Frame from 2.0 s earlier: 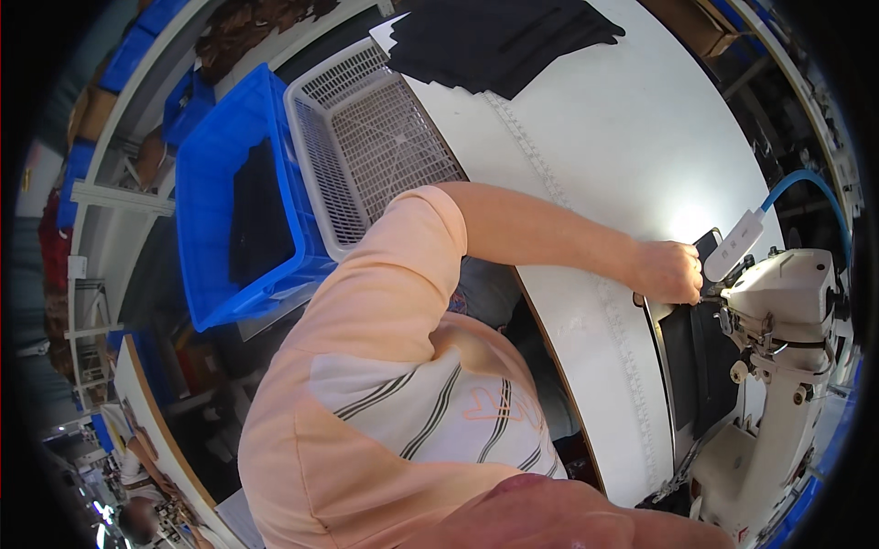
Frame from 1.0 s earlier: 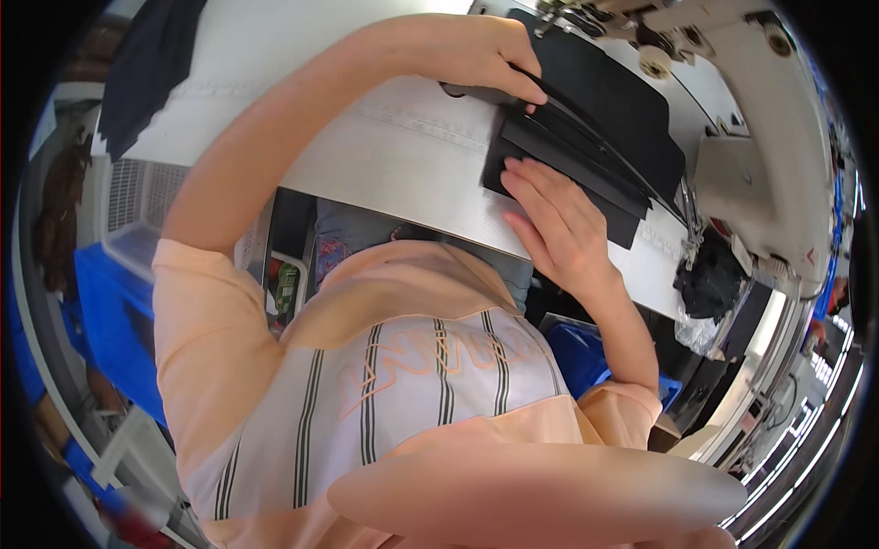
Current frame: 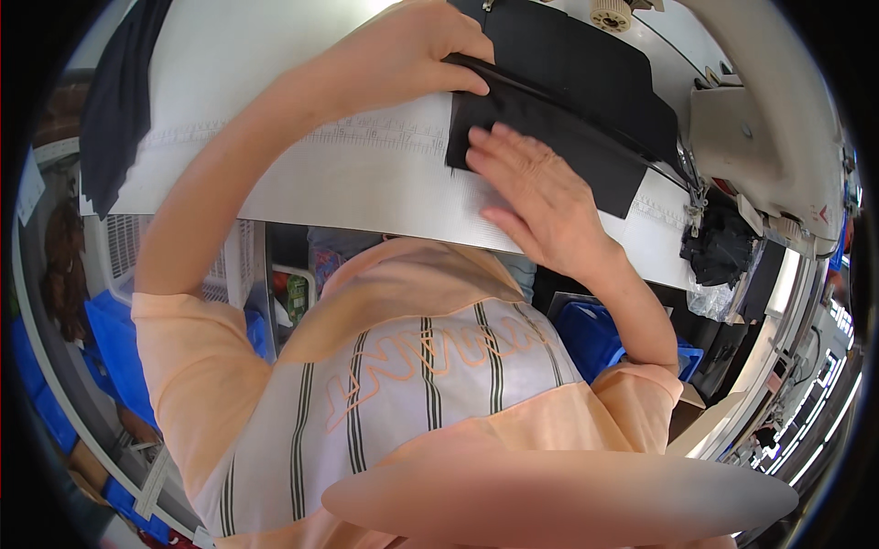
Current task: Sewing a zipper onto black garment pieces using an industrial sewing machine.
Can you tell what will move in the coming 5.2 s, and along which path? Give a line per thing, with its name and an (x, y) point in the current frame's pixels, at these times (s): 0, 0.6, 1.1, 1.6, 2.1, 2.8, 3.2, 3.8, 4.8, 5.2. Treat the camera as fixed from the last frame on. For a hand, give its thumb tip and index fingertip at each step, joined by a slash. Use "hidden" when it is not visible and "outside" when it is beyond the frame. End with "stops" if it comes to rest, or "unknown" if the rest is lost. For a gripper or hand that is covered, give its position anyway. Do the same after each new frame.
black garment panel with zipper: (566, 99) (539, 95) (559, 46) (571, 39) (565, 43) (569, 42) (573, 42) (581, 52) (576, 42) (568, 39)
left hand: (462, 90)/(466, 71) (440, 118)/(469, 100) (442, 44)/(472, 27) (450, 45)/(475, 25) (455, 43)/(478, 21) (458, 41)/(485, 19) (450, 41)/(474, 20) (456, 37)/(474, 18) (457, 38)/(476, 19) (452, 45)/(480, 26)
right hand: (484, 203)/(482, 137) (627, 97)/(630, 87) (619, 42)/(631, 24) (522, 62)/(510, 20) (851, 224)/(850, 222) (842, 258)/(840, 245) (840, 252)/(835, 241) (839, 247)/(837, 234) (829, 252)/(828, 238) (675, 144)/(674, 118)

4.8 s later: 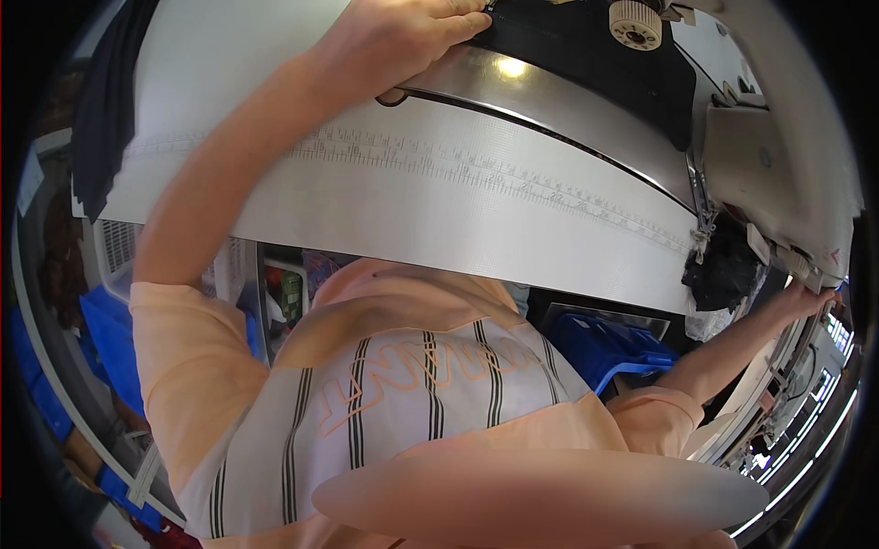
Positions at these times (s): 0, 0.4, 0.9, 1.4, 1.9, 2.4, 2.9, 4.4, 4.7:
black garment panel with zipper: (588, 49) (579, 45) (581, 42) (579, 38) (566, 39) (545, 119) (527, 145) (521, 126) (529, 130)
left hand: (455, 40)/(477, 19) (450, 47)/(481, 26) (450, 50)/(483, 28) (450, 44)/(484, 24) (456, 29)/(484, 12) (465, 72)/(472, 22) (473, 94)/(491, 39) (450, 107)/(474, 26) (391, 256)/(439, 190)
right hand: (833, 280)/(833, 264) (688, 167)/(689, 139) (539, 59)/(515, 28) (544, 53)/(505, 22) (570, 68)/(579, 35) (482, 266)/(477, 239) (528, 62)/(532, 39) (525, 155)/(538, 82) (515, 280)/(520, 241)

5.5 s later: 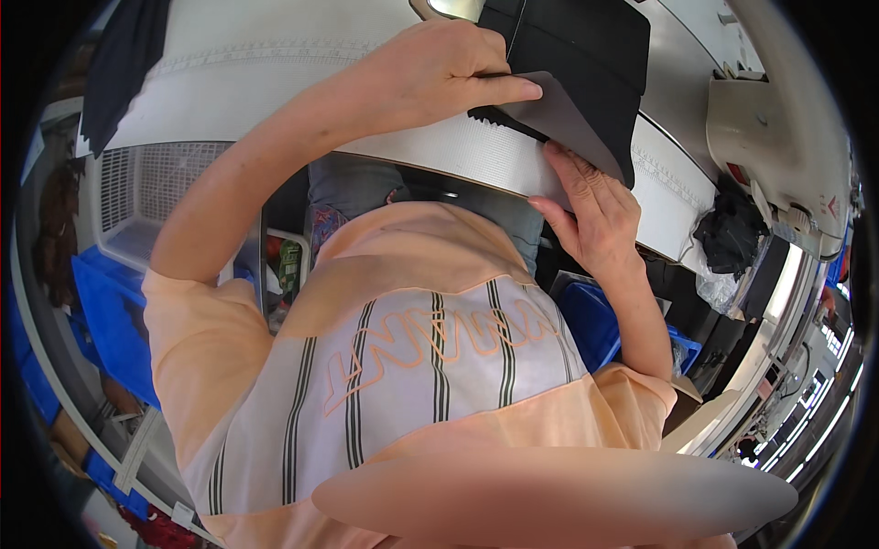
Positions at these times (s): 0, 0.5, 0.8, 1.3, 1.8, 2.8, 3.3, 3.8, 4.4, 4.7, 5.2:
black garment panel with zipper: (566, 62) (557, 72) (551, 76) (558, 70) (557, 71) (567, 31) (569, 13) (563, 13) (561, 1) outside (573, 12)
left hand: (524, 97)/(481, 88) (441, 157)/(497, 120) (445, 164)/(494, 123) (451, 183)/(476, 128) (473, 73)/(492, 30) (493, 21)/(501, 3) (490, 34)/(508, 6) (506, 18)/outside (506, 3)/outside outside (501, 8)/outside
right hand: (530, 201)/(553, 148) (554, 222)/(564, 193) (555, 61)/(531, 22) (529, 170)/(501, 125) (520, 166)/(491, 121) (539, 105)/(509, 65) (550, 71)/(523, 31) (594, 24)/(581, 6) (551, 21)/outside (553, 19)/outside (800, 175)/(821, 151)

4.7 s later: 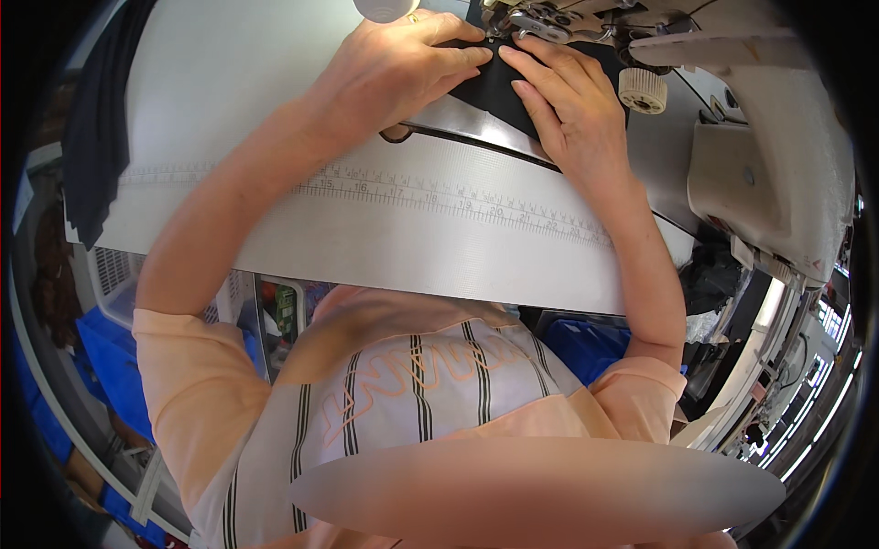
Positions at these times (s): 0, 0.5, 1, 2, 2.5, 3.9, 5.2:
black garment panel with zipper: (529, 66) (545, 77) (545, 78) (544, 80) (532, 80) (530, 147) (553, 133)
left hand: (470, 73)/(487, 52) (466, 80)/(484, 55) (469, 91)/(483, 59) (468, 81)/(482, 55) (453, 72)/(476, 51) (468, 120)/(490, 65) (477, 108)/(488, 53)
right hand: (523, 88)/(515, 58) (781, 253)/(810, 227) (821, 282)/(818, 269) (785, 282)/(792, 265) (628, 30)/(642, 33) (538, 98)/(512, 61) (819, 291)/(822, 275)

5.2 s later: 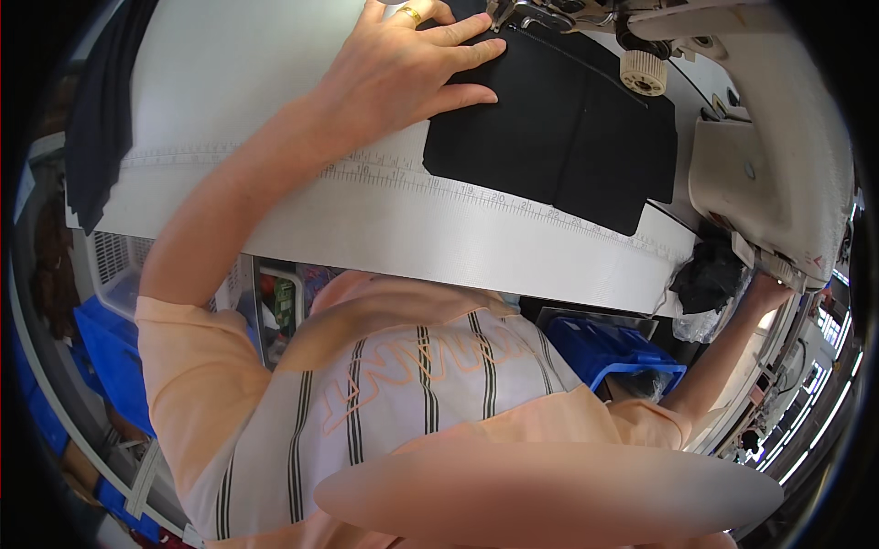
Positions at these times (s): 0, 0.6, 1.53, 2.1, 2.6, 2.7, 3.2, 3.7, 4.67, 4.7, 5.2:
black garment panel with zipper: (556, 124) (555, 124) (556, 128) (551, 133) (547, 130) (548, 130) (550, 132) (549, 129) (466, 223) (458, 235) (471, 309)
left hand: (481, 98)/(493, 44) (476, 95)/(490, 42) (476, 93)/(493, 40) (468, 91)/(491, 39) (450, 94)/(467, 41) (454, 94)/(468, 41) (460, 92)/(481, 40) (460, 86)/(491, 40) (483, 145)/(527, 107) (494, 180)/(545, 142) (484, 317)/(541, 283)
right hand: (818, 294)/(822, 278) (830, 274)/(827, 259) (835, 272)/(830, 260) (825, 286)/(821, 264) (826, 284)/(823, 265) (824, 282)/(821, 263) (825, 274)/(823, 258) (816, 287)/(817, 267) (543, 272)/(559, 282) (523, 311)/(542, 313) (562, 289)/(566, 283)

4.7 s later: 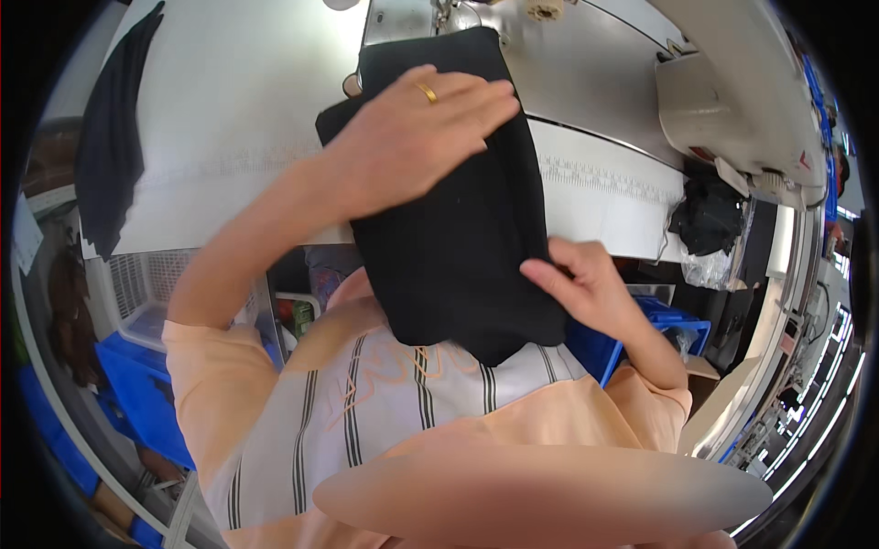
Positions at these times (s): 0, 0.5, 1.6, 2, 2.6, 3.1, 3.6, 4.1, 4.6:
black garment panel with zipper: (446, 206) (474, 279) (481, 276) (469, 274) (417, 251) (397, 221) (384, 183) (357, 227) (357, 228)
metal thread snips: hidden hidden (643, 176) (609, 149) (450, 134) (560, 103) (572, 105) (586, 108) (586, 108)
thin pointed metal tool: hidden hidden hidden hidden hidden hidden hidden (531, 248) (518, 198)
left hand: (469, 149)/(506, 105) (490, 289)/(536, 242) (544, 245)/(543, 228) (490, 218)/(515, 201) (454, 251)/(468, 238) (302, 150)/(299, 143) (411, 115)/(415, 61) (415, 192)/(433, 189) (413, 225)/(429, 225)
right hand: (523, 270)/(543, 272) (569, 263)/(572, 256) (734, 187)/(709, 186) (633, 164)/(629, 136) (456, 144)/(476, 124) (553, 103)/(557, 75) (495, 107)/(499, 82) (510, 255)/(520, 239) (473, 211)/(465, 209)

